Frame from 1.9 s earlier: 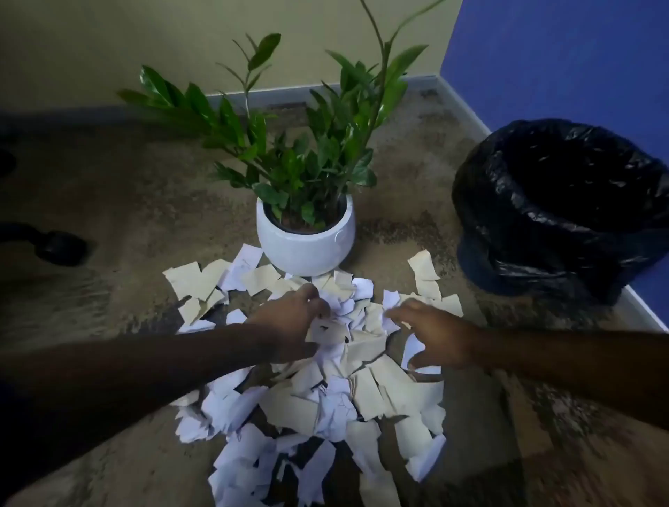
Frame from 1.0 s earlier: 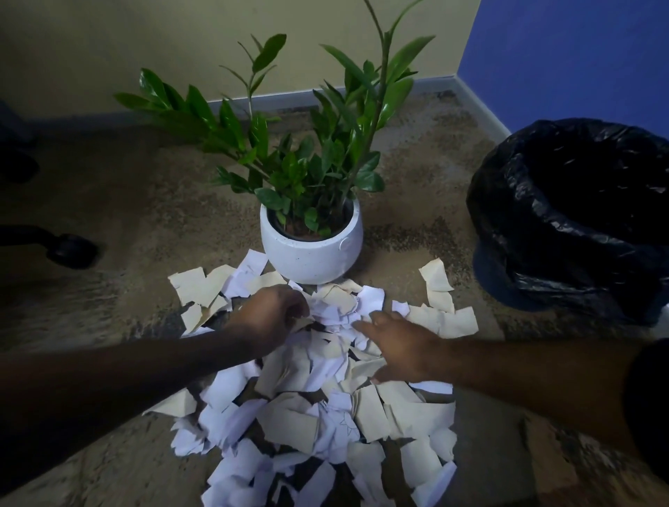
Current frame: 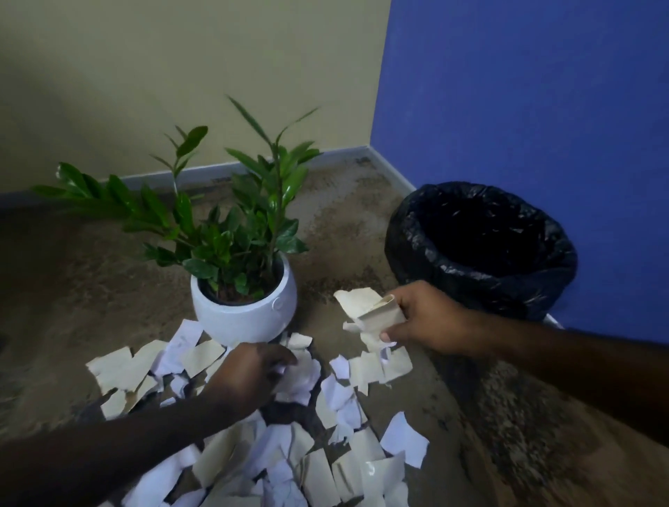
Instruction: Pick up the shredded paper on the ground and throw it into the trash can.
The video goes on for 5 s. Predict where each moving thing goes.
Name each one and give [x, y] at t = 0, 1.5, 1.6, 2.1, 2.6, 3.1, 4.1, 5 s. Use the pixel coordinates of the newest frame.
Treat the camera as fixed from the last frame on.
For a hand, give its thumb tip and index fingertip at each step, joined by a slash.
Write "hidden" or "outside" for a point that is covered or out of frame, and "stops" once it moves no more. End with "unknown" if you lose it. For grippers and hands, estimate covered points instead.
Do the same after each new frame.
bunch of cream paper scraps: [376, 317] [514, 231] hidden hidden hidden hidden hidden hidden
bunch of cream and white paper scraps: [293, 373] [502, 217] [466, 253] [480, 240] [501, 225] hidden hidden hidden
bunch of cream paper scraps: hidden hidden hidden hidden hidden hidden [361, 477] [370, 385]
bunch of white and cream paper scraps: hidden hidden hidden hidden hidden hidden [291, 447] [296, 395]
left hand: [277, 372]/[297, 364] [519, 214]/[512, 175] [510, 221]/[508, 186] [492, 211]/[484, 177] [505, 171]/[502, 174] [401, 274]/[409, 265] [275, 467]/[291, 451] [287, 401]/[292, 400]
right hand: [381, 337]/[371, 322] [545, 203]/[540, 204] [539, 205]/[534, 206] [497, 201]/[490, 207] [517, 215]/[522, 206] [471, 227]/[467, 222] [379, 504]/[322, 442] [372, 398]/[365, 382]

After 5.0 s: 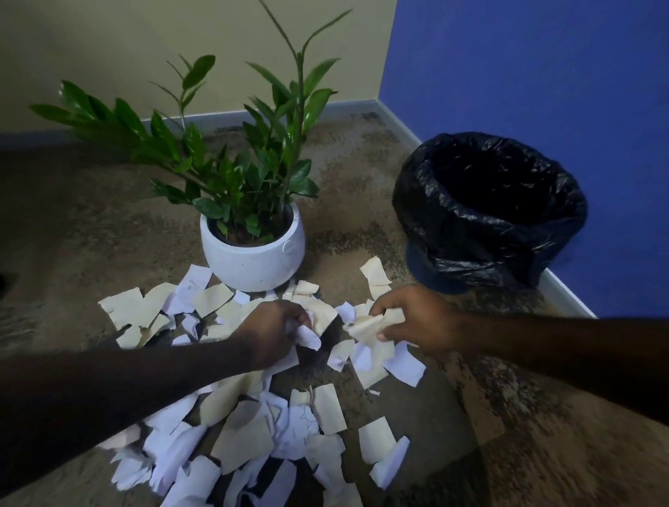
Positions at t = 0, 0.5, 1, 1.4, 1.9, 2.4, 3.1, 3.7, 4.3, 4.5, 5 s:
bunch of cream paper scraps: [376, 326] [455, 161] [496, 221] hidden hidden hidden hidden hidden hidden hidden hidden
bunch of white and cream paper scraps: [306, 331] [335, 258] [417, 203] [496, 124] [475, 204] hidden hidden hidden hidden hidden hidden
bunch of white and cream paper scraps: [384, 452] [384, 452] [384, 452] [384, 452] [384, 452] [384, 452] [384, 452] [383, 455] [391, 430] [403, 396] [416, 397]
pair of white and cream paper scraps: hidden hidden hidden hidden hidden hidden hidden [317, 404] [329, 414] stops
left hand: [298, 337]/[303, 335] [316, 265]/[333, 261] [406, 217]/[420, 204] [494, 131]/[489, 106] [437, 208]/[444, 191] [294, 318]/[299, 301] [309, 444]/[350, 398] [297, 375]/[315, 374] [324, 408]/[352, 381] [328, 405]/[355, 381] [334, 393]/[338, 394]
right hand: [380, 334]/[373, 320] [443, 171]/[452, 150] [515, 162]/[538, 140] [516, 149]/[529, 145] [494, 159]/[493, 160] [388, 242]/[382, 241] [404, 391]/[375, 352] [396, 452]/[353, 421] [389, 414]/[385, 415] [395, 392]/[392, 380] [416, 386]/[406, 381]

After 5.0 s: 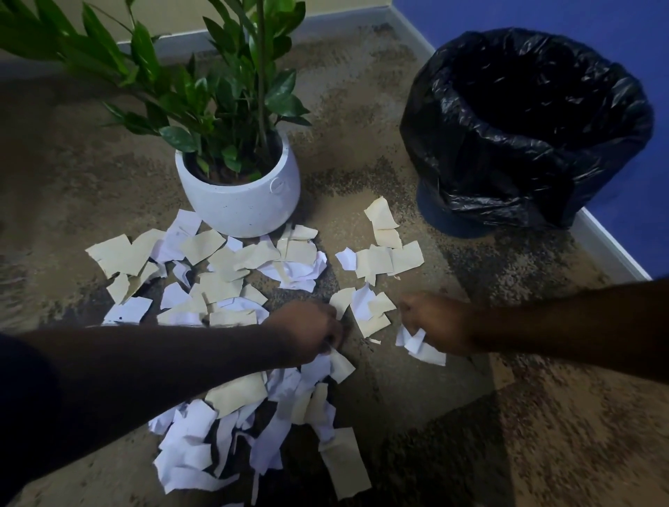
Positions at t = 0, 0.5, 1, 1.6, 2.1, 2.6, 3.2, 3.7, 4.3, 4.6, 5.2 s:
bunch of white and cream paper scraps: [420, 345] [394, 291] [397, 156] [526, 86] hidden hidden hidden hidden hidden hidden hidden
pair of white and cream paper scraps: [328, 365] [324, 315] [347, 202] [384, 176] [523, 62] [500, 119] hidden hidden hidden hidden hidden
bunch of cream and white paper scraps: [385, 258] [385, 258] [385, 258] [385, 258] [385, 258] [385, 258] [385, 258] [385, 258] [371, 257] [359, 299] [363, 284]
bunch of white and cream paper scraps: hidden hidden hidden hidden hidden hidden [304, 261] [307, 261] [312, 237] [309, 231] [304, 243]
left hand: [331, 341]/[336, 343] [320, 299]/[321, 303] [339, 198]/[331, 193] [377, 169]/[370, 169] [506, 56]/[508, 49] [512, 76]/[514, 65] [297, 251]/[297, 237] [309, 280]/[317, 247] [308, 253]/[293, 245] [309, 237]/[291, 238] [298, 230]/[293, 234]
right hand: [421, 335]/[410, 329] [405, 281]/[406, 282] [411, 155]/[402, 111] [552, 65]/[568, 27] [575, 56]/[580, 42] [574, 65]/[579, 50] [400, 137]/[399, 135] [384, 241]/[381, 229] [355, 266]/[355, 227] [365, 333]/[334, 281] [370, 272]/[369, 273]

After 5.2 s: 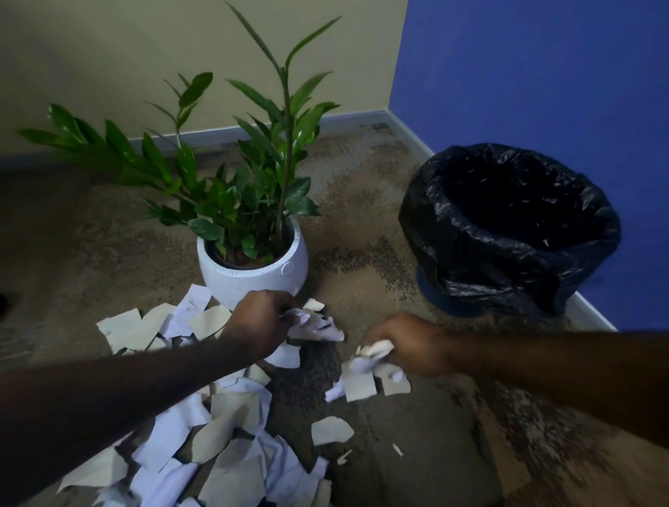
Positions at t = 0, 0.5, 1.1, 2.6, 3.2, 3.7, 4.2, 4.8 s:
bunch of cream and white paper scraps: [368, 366] [410, 237] [537, 185] hidden hidden hidden hidden hidden
bunch of white and cream paper scraps: [311, 325] [314, 302] [378, 278] hidden hidden hidden hidden hidden
large bunch of white and cream paper scraps: hidden hidden hidden hidden [299, 492] [299, 494] [300, 467] [317, 368]
bunch of cream and white paper scraps: hidden hidden hidden hidden [225, 424] [231, 424] [236, 414] [240, 389]
left hand: [306, 312]/[301, 316] [316, 292]/[311, 299] [376, 275]/[368, 278] [305, 303]/[314, 302] [204, 484]/[240, 387] [224, 436]/[228, 425] [234, 426]/[235, 412] [239, 398]/[243, 381]
right hand: [375, 356]/[374, 356] [407, 242]/[400, 225] [530, 180]/[546, 173] [439, 177]/[439, 181] [350, 342]/[351, 346] [315, 494]/[264, 445] [300, 480]/[280, 483] [321, 385]/[322, 382]

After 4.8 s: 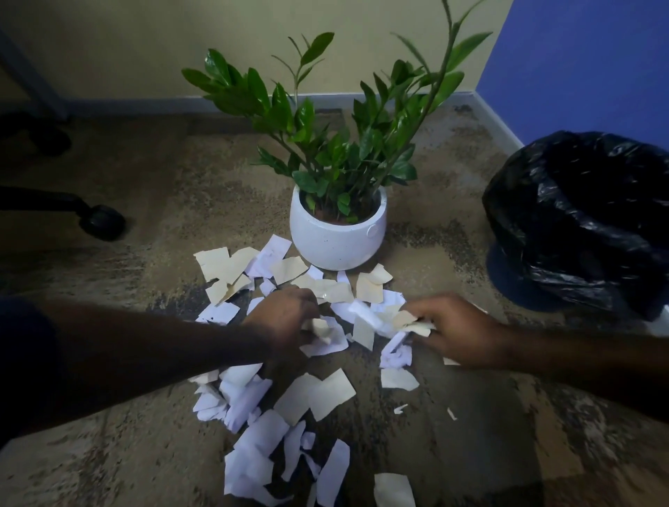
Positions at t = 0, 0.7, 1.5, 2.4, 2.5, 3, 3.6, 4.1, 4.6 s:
large bunch of white and cream paper scraps: [395, 322] [574, 153] [616, 203] [621, 219] hidden hidden hidden hidden hidden
bunch of cream and white paper scraps: [319, 329] [370, 260] [603, 136] hidden hidden hidden hidden hidden hidden
bunch of cream and white paper scraps: hidden [395, 312] [395, 312] [395, 312] [395, 312] [401, 314] [389, 301] [371, 289] [359, 289]
bunch of white and cream paper scraps: [397, 368] [397, 368] [397, 368] [397, 368] [397, 368] [397, 368] [397, 368] [385, 361] [373, 360]
small bunch of cream and white paper scraps: [464, 335] [464, 335] [464, 335] [464, 335] [464, 335] [464, 335] [454, 344] [467, 319] [467, 319]
left hand: [317, 336]/[321, 322] [381, 272]/[363, 267] [634, 133]/[611, 127] [478, 234]/[487, 230] [423, 256]/[422, 252] [405, 330]/[414, 288] [387, 305]/[394, 290] [372, 298]/[370, 278] [358, 296]/[359, 280]
right hand: [402, 336]/[402, 333] [565, 162]/[563, 144] [630, 192]/[651, 165] [627, 134]/[619, 131] [595, 141]/[585, 141] [490, 305]/[472, 287] [463, 367]/[442, 302] [399, 393]/[362, 330] [386, 368]/[370, 366]

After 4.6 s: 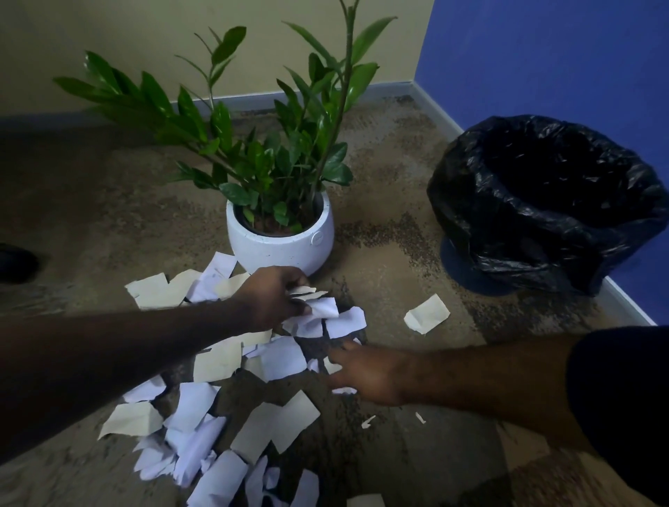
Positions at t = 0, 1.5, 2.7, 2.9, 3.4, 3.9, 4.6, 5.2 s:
bunch of cream and white paper scraps: [313, 301] [379, 223] hidden hidden hidden hidden hidden hidden
bunch of white and cream paper scraps: [336, 373] [552, 117] hidden hidden hidden hidden hidden hidden
bunch of white and cream paper scraps: hidden hidden hidden hidden [284, 336] [282, 333] [292, 316] [295, 320]
left hand: [310, 310]/[309, 293] [377, 228]/[380, 223] [626, 83]/[596, 132] [558, 123]/[540, 135] [310, 267]/[319, 263] [290, 367]/[310, 300] [290, 310]/[310, 293] [300, 338]/[307, 310]
right hand: [349, 382]/[332, 381] [573, 108]/[561, 90] [584, 149]/[573, 141] [552, 141]/[547, 136] [411, 228]/[401, 228] [408, 284]/[403, 291] [382, 278]/[400, 260] [416, 341]/[395, 305]

